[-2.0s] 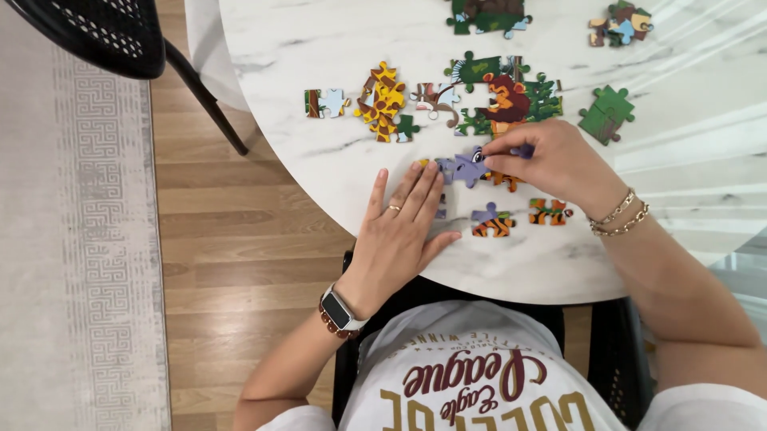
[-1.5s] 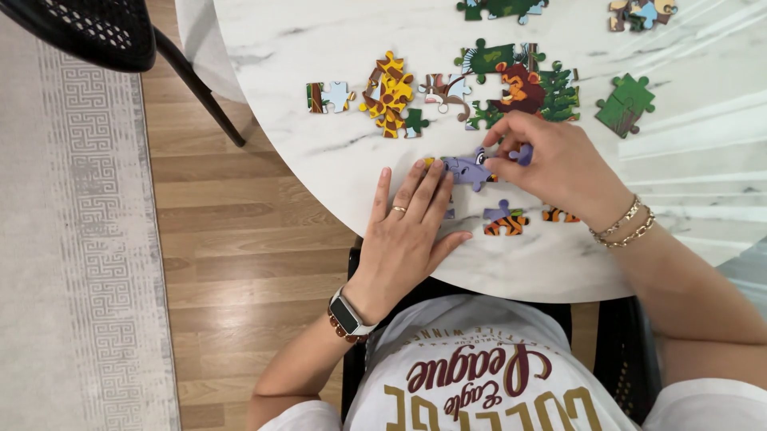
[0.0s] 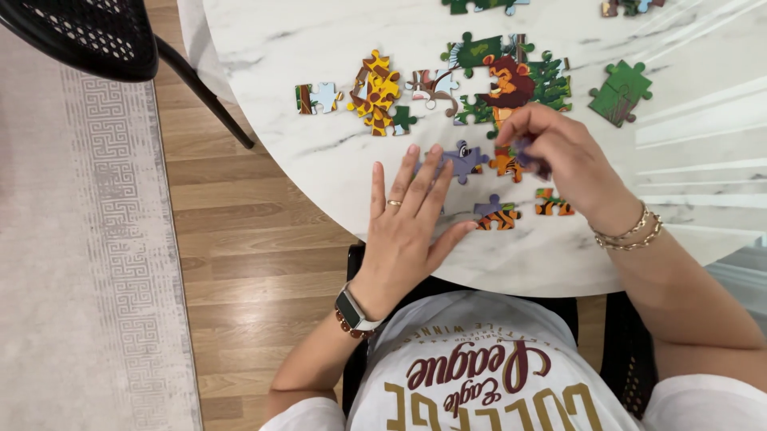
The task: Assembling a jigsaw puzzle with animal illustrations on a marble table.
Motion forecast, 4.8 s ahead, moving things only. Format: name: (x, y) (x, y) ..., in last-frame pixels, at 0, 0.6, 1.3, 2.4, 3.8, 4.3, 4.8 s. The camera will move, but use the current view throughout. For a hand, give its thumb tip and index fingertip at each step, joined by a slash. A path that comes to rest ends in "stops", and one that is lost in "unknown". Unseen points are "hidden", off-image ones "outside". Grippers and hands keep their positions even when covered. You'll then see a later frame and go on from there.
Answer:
purple puzzle piece with striped tiger tail: (525, 153) (481, 171) (472, 175) (468, 193) stops
left hand: (471, 224)/(446, 162) (462, 195)/(461, 195) (453, 192)/(449, 190) (421, 215)/(421, 175) (442, 193)/(436, 194) (423, 223)/(418, 169) (420, 219)/(415, 186)
right hand: (527, 143)/(507, 144) (510, 159)/(508, 143) (500, 166)/(497, 149) (481, 190)/(468, 176) (486, 193)/(472, 171) (484, 191)/(467, 172) (479, 191)/(471, 175)

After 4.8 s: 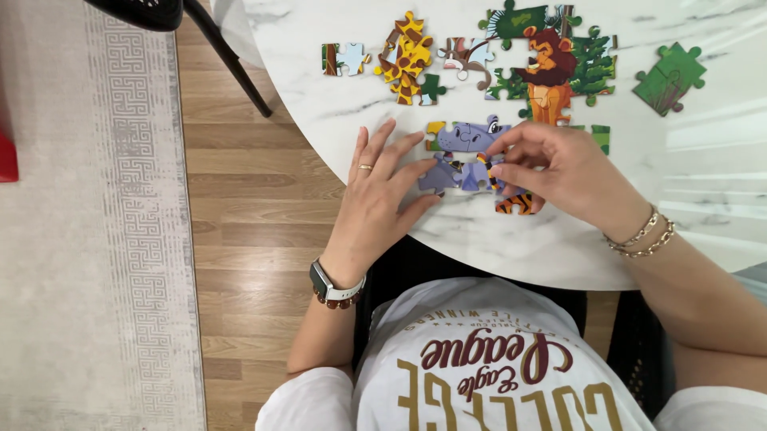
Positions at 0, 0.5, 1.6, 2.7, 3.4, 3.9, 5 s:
purple puzzle piece with striped tiger tail: (481, 174) (475, 175) (478, 174) (526, 165) (520, 155) (500, 203) (500, 203)
left hand: (435, 198)/(432, 163) (447, 211)/(451, 183) (448, 210)/(453, 182) (447, 207)/(449, 196) (417, 192)/(418, 185) (431, 203)/(432, 192) (357, 28)/(360, 85)
right hand: (499, 172)/(491, 155) (489, 172)/(494, 161) (499, 168)/(495, 154) (522, 145)/(495, 139) (517, 161)/(505, 122) (498, 179)/(483, 162) outside

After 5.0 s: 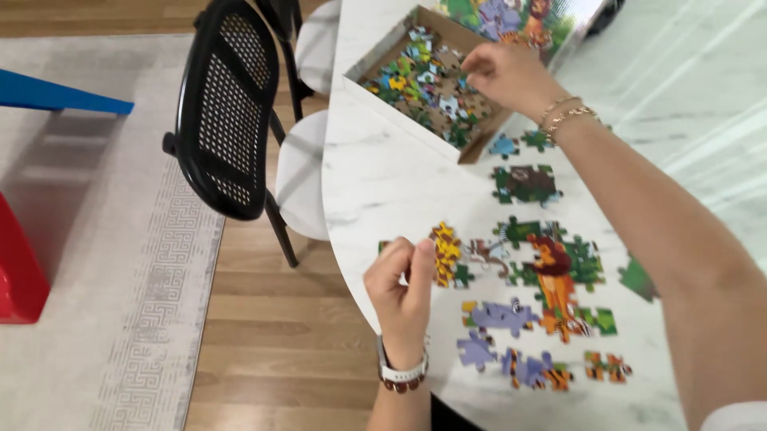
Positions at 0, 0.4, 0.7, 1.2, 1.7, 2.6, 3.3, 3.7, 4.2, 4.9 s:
green and purple puzzle piece: hidden hidden hidden (443, 209) (432, 329) (422, 317) stops
left hand: (426, 240)/(423, 271) (423, 232)/(419, 267) (426, 234)/(419, 271) (397, 224)/(405, 260) (389, 253)/(396, 284) (377, 203)/(389, 224) (389, 202)/(396, 216) (385, 201)/(393, 217) (385, 197)/(393, 210) (371, 196)/(379, 206)
right hand: (469, 80)/(466, 71) (423, 99)/(429, 77) (424, 95)/(433, 85) (466, 197)/(455, 190) (452, 320)/(447, 313) (516, 100)/(513, 91) (436, 77)/(439, 48) (449, 51)/(449, 43) (506, 52)/(504, 62) (551, 297)/(542, 283)

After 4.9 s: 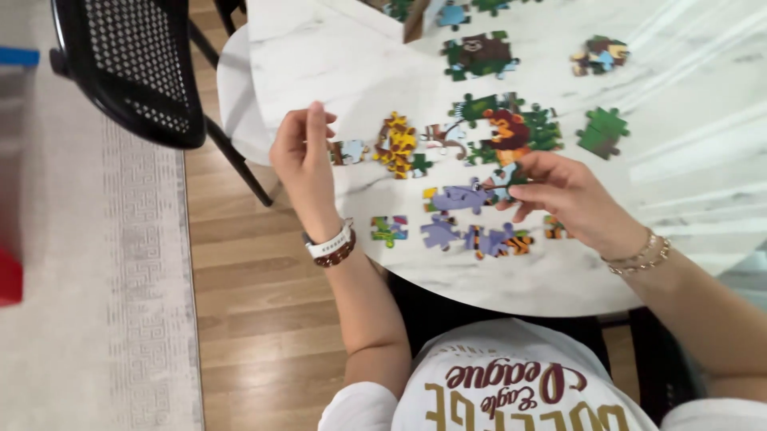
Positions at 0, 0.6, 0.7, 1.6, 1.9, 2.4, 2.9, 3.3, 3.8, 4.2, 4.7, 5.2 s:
puzzle piece with branch, leaves and blue sky: (505, 184) (498, 186) (499, 186) (467, 129) (468, 131) (467, 138) (469, 134) (479, 109) (470, 132) (456, 123) (438, 122) (441, 120)
left hand: (315, 106)/(328, 119) (489, 183)/(490, 165) (487, 182)/(491, 163) (436, 179)/(445, 149) (448, 184)/(453, 152) (452, 185)/(455, 157) (450, 178)/(453, 157) (448, 179)/(452, 158) (452, 183)/(455, 159) (452, 184)/(453, 164) (459, 188)/(455, 167) (464, 190)/(458, 167)
right hand: (518, 187)/(509, 175) (517, 180)/(503, 182) (516, 181)/(502, 182) (478, 127)/(470, 120) (476, 127)/(468, 122) (476, 128)/(466, 126) (479, 121)/(467, 114) (489, 108)/(481, 108) (481, 133)/(469, 123) (466, 110)/(447, 96) (435, 107)/(428, 107) (451, 104)/(433, 104)

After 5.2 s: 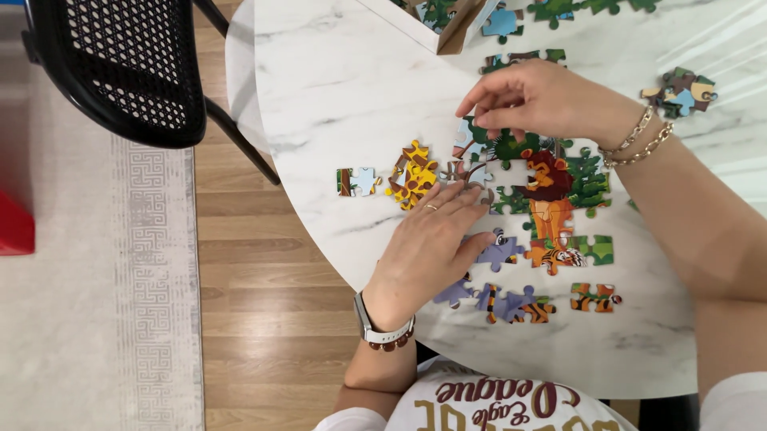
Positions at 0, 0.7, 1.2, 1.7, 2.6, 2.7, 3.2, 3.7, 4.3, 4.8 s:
puzzle piece with branch, leaves and blue sky: (472, 138) (466, 138) (447, 131) (441, 131) (440, 130) (440, 130) (440, 134) (441, 141) (430, 128) (430, 128)
left hand: (489, 237)/(485, 206) (512, 277)/(508, 231) (488, 235)/(473, 193) (478, 217)/(453, 168) (481, 219)/(447, 164) (480, 218)/(447, 165) (476, 215)/(443, 168) (476, 213)/(441, 167) (447, 172)/(446, 162) (408, 160)/(412, 176)
right hand: (487, 121)/(465, 117) (473, 141)/(448, 128) (452, 142)/(425, 135) (449, 133)/(426, 113) (480, 191)/(483, 158) (479, 189)/(483, 157) (473, 184)/(464, 137) (473, 190)/(458, 145) (540, 23)/(571, 14) outside

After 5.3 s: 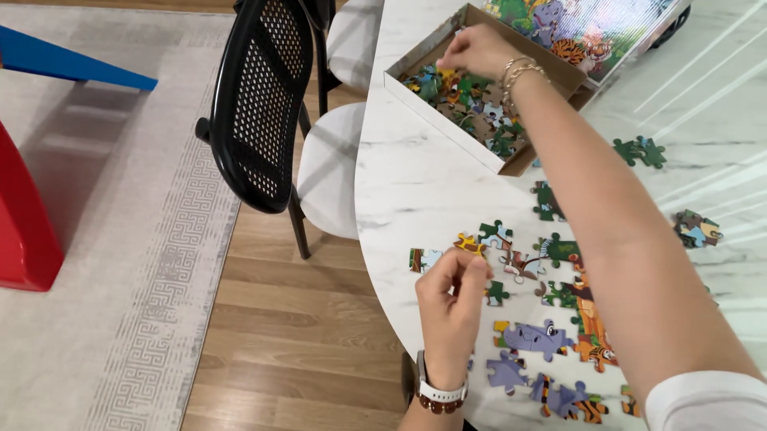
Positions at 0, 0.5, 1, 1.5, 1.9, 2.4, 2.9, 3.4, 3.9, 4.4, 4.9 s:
yellow giraffe-patterned puzzle piece: (446, 74) (474, 180) (478, 254) (478, 254) (478, 254) (478, 254) (478, 254) (478, 254) (478, 254) (478, 254) hidden
green puzzle piece with brown and orange tail: hidden hidden hidden hidden (450, 100) (474, 68) (521, 217) (547, 276) (543, 273) (542, 276) (540, 270)
left hand: (480, 261)/(485, 280) (391, 274)/(404, 287) (381, 284)/(396, 296) (375, 292)/(396, 304) (379, 286)/(398, 303) (383, 285)/(402, 304) (468, 249)/(477, 250) (523, 283)/(525, 285) (519, 282)/(524, 276) (525, 291)/(520, 287) (515, 268)/(511, 269)
right hand: (438, 66)/(449, 64) (459, 174)/(453, 166) (477, 180)/(475, 165) (471, 64)/(476, 54) (445, 103)/(463, 84) (481, 62)/(481, 56) (533, 214)/(504, 181) (563, 269)/(540, 243) (583, 271)/(561, 255) (574, 268)/(560, 247) (563, 271)/(548, 250)

